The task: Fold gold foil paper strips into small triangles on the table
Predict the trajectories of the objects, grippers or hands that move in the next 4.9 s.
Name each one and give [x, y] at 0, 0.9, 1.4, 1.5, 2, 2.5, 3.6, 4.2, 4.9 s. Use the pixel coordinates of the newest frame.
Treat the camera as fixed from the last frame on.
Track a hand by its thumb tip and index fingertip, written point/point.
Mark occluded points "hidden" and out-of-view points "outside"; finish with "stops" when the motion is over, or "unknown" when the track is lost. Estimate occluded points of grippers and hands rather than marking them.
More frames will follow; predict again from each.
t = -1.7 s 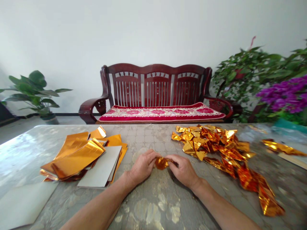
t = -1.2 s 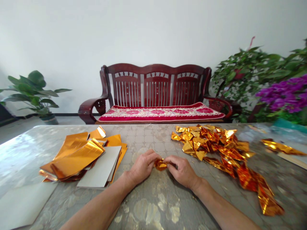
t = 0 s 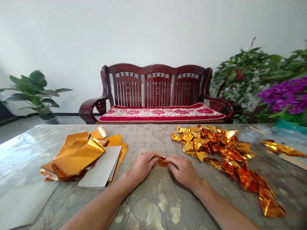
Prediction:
left hand: [158, 158]/[161, 160] [157, 159]/[158, 164] [158, 159]/[162, 160] [158, 158]/[161, 159] [156, 158]/[160, 159] [157, 159]/[161, 161] [160, 162]/[161, 167] [161, 165]/[161, 170] [161, 165]/[162, 170]
right hand: [171, 162]/[164, 163] [172, 162]/[163, 162] [171, 163]/[163, 162] [170, 162]/[163, 158] [169, 159]/[164, 158] [168, 161]/[163, 161] [168, 162]/[164, 165] [168, 163]/[166, 169] [166, 163]/[165, 168]

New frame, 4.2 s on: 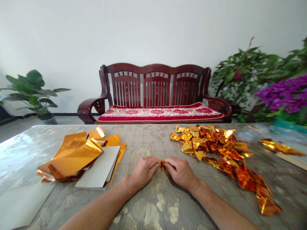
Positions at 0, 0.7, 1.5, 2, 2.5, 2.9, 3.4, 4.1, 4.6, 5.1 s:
left hand: [160, 164]/[160, 169] [159, 164]/[160, 170] [156, 157]/[158, 160] [155, 158]/[158, 158] [155, 159]/[162, 161] [155, 160]/[161, 163] [156, 160]/[160, 165] [156, 158]/[159, 159] [157, 159]/[158, 162] [158, 162]/[159, 165]
right hand: [166, 162]/[164, 168] [165, 162]/[163, 168] [169, 159]/[162, 157] [169, 162]/[164, 164] [169, 163]/[161, 163] [170, 163]/[161, 162] [169, 163]/[160, 161] [168, 161]/[161, 155] [167, 159]/[163, 159] [166, 159]/[164, 162]

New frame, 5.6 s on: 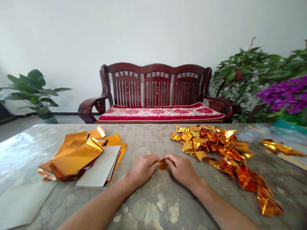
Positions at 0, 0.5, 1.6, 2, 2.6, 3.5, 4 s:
left hand: [160, 163]/[160, 167] [159, 163]/[161, 165] [157, 159]/[159, 163] [158, 160]/[161, 164] [157, 159]/[160, 163] [156, 158]/[160, 158] [157, 159]/[162, 158]
right hand: [167, 159]/[165, 162] [166, 160]/[165, 163] [166, 161]/[163, 160] [168, 165]/[163, 166] [167, 166]/[162, 167] [170, 161]/[162, 161] [169, 160]/[161, 161]

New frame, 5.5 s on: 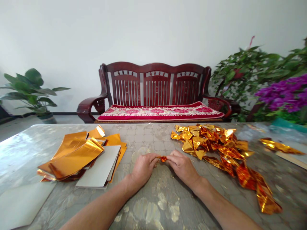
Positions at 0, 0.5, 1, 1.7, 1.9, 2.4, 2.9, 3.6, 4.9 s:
left hand: [158, 158]/[163, 159] [160, 161]/[163, 163] [159, 166]/[160, 169] [161, 167]/[161, 171] [161, 167]/[161, 172] [158, 157]/[160, 160] [155, 156]/[158, 156] [153, 158]/[158, 162] [152, 160]/[157, 161]
right hand: [168, 160]/[165, 162] [166, 161]/[165, 165] [166, 162]/[167, 169] [167, 164]/[166, 172] [167, 163]/[167, 173] [167, 159]/[162, 155] [165, 161]/[162, 161] stops

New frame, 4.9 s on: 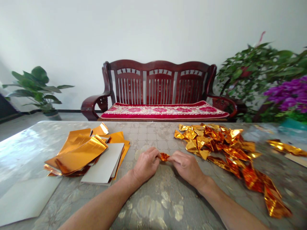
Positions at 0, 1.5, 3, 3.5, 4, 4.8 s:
folded gold foil piece: [164, 157] [164, 156] [165, 154] [165, 153] [165, 155] [183, 138]
left hand: [155, 159]/[160, 160] [155, 157]/[162, 158] [156, 157]/[163, 153] [156, 158]/[164, 156] [158, 157]/[165, 157] [153, 156]/[160, 151]
right hand: [171, 159]/[167, 161] [173, 157]/[166, 154] [174, 158]/[167, 157] [175, 156]/[167, 154] [175, 157]/[167, 155] [183, 148]/[185, 135]

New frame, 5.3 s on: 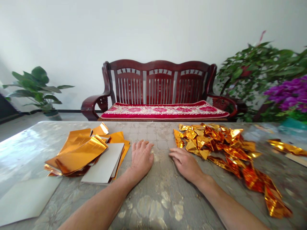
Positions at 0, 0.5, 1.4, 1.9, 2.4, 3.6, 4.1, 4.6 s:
folded gold foil piece: [178, 139] [178, 139] [178, 139] [178, 139] [178, 139] [204, 133] stops
left hand: [150, 153]/[153, 145] [137, 145]/[137, 136] [109, 158]/[112, 155] [107, 154]/[110, 156] [107, 161]/[108, 161] [104, 162]/[105, 165] [105, 161]/[105, 164] [104, 163]/[105, 166]
right hand: [175, 156]/[168, 155] [175, 157]/[168, 157] [174, 156]/[168, 156] [175, 157]/[168, 157] [180, 154]/[173, 148] [198, 142]/[201, 132] [178, 155]/[171, 148] [175, 159]/[167, 158]

